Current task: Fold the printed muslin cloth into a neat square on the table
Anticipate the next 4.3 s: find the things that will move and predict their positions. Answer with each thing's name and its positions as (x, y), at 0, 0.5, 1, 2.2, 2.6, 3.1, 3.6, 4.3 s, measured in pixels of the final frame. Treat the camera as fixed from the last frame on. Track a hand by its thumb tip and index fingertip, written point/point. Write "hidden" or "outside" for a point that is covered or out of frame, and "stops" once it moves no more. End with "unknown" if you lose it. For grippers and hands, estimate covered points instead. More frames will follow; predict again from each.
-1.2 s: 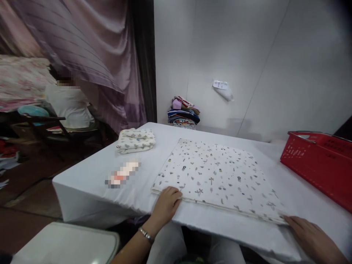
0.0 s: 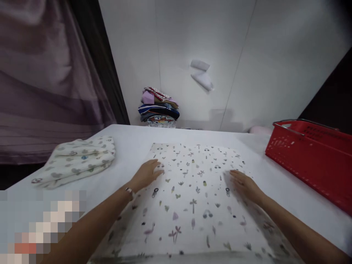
white printed muslin cloth: (194, 188) (194, 187) (195, 184) (196, 172) (197, 176) (197, 179) (193, 186) (195, 187)
left hand: (162, 170)/(161, 164) (158, 144)/(156, 141) (157, 137)/(156, 137) (170, 161)/(169, 156) (141, 193)/(140, 183) (148, 208)/(156, 202) (112, 227)/(118, 219) (111, 221)/(114, 221)
right hand: (233, 178)/(229, 173) (232, 149)/(232, 147) (232, 142)/(232, 142) (209, 164)/(206, 158) (215, 200)/(210, 188) (212, 207)/(209, 188) (211, 236)/(203, 218) (214, 242)/(207, 234)

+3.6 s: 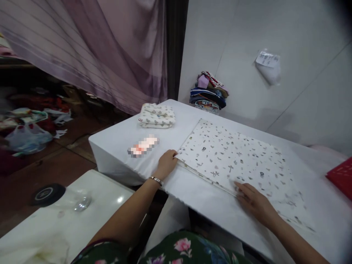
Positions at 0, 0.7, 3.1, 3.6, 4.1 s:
white printed muslin cloth: (235, 158) (238, 160) (226, 156) (235, 156) (235, 158)
right hand: (240, 196)/(234, 184) (241, 200)/(235, 195) (305, 219)/(314, 222) (309, 227)/(299, 222) (316, 231)/(303, 226)

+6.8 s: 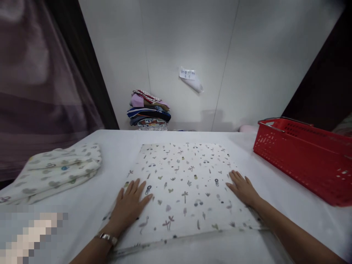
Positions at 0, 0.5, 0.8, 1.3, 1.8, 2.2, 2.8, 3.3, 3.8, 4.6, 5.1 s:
white printed muslin cloth: (185, 185) (185, 184) (184, 185) (184, 185) (185, 185) (186, 185) (186, 184) (186, 186) (187, 184) (188, 184) (188, 194)
left hand: (147, 198)/(143, 183) (160, 155)/(156, 150) (159, 148)/(154, 144) (158, 148)/(152, 144) (158, 148)/(151, 144) (158, 148)/(152, 145) (158, 148)/(152, 145) (158, 148)/(152, 144) (156, 149)/(153, 146) (132, 216)/(132, 200) (118, 248)/(123, 238)
right hand: (229, 184)/(230, 174) (201, 153)/(204, 148) (201, 148)/(202, 144) (219, 146)/(222, 146) (220, 143)/(223, 141) (202, 147)/(204, 144) (187, 149)/(188, 144) (208, 148)/(210, 145) (218, 160)/(219, 154) (241, 193)/(240, 184) (230, 235)/(222, 222)

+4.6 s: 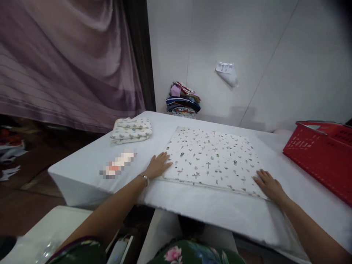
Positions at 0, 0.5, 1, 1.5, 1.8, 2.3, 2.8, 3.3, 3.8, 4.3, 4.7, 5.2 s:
left hand: (171, 164)/(170, 156) (167, 173)/(168, 171) (184, 180)/(185, 180) (185, 180)/(185, 181) (185, 184)/(185, 182) (184, 180)/(183, 181) (183, 179)/(182, 181) (183, 182)/(184, 180) (180, 181)/(183, 177) (175, 180)/(182, 176) (174, 179)/(182, 174) (166, 176)/(172, 175)
right hand: (256, 178)/(257, 173) (238, 195)/(233, 188) (206, 183)/(202, 182) (207, 184)/(204, 183) (205, 187)/(203, 184) (207, 184)/(203, 182) (205, 182)/(203, 181) (204, 185)/(202, 182) (206, 184)/(204, 183) (205, 185)/(199, 181) (197, 182)/(192, 180) (197, 182)/(192, 181)

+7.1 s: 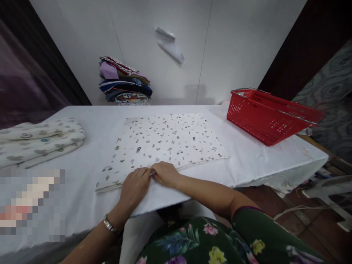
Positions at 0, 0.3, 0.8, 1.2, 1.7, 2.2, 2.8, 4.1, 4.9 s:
left hand: (147, 177)/(150, 173) (148, 177)/(151, 174) (149, 177)/(151, 175) (148, 178)/(151, 175) (149, 177)/(151, 175) (149, 177)/(151, 175) (149, 177)/(151, 175) (195, 162)/(197, 162) (195, 162)/(197, 162)
right hand: (153, 175)/(152, 171) (167, 172)/(164, 170) (208, 162)/(203, 160) (201, 162)/(197, 162) (202, 162)/(199, 163) (202, 162)/(198, 161) (204, 163)/(199, 161) (229, 153)/(228, 157) (225, 153)/(229, 156)

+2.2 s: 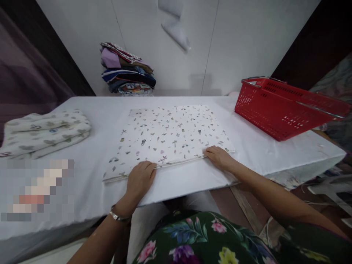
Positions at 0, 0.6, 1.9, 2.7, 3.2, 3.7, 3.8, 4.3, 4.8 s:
left hand: (154, 169)/(156, 166) (154, 169)/(156, 167) (200, 155)/(202, 156) stops
right hand: (207, 156)/(203, 155) (209, 156)/(204, 154) (236, 147)/(235, 151) (231, 147)/(236, 150) (230, 150)/(236, 152) (231, 150)/(238, 152) (232, 149)/(239, 150) (229, 149)/(237, 152) (228, 150)/(233, 151)

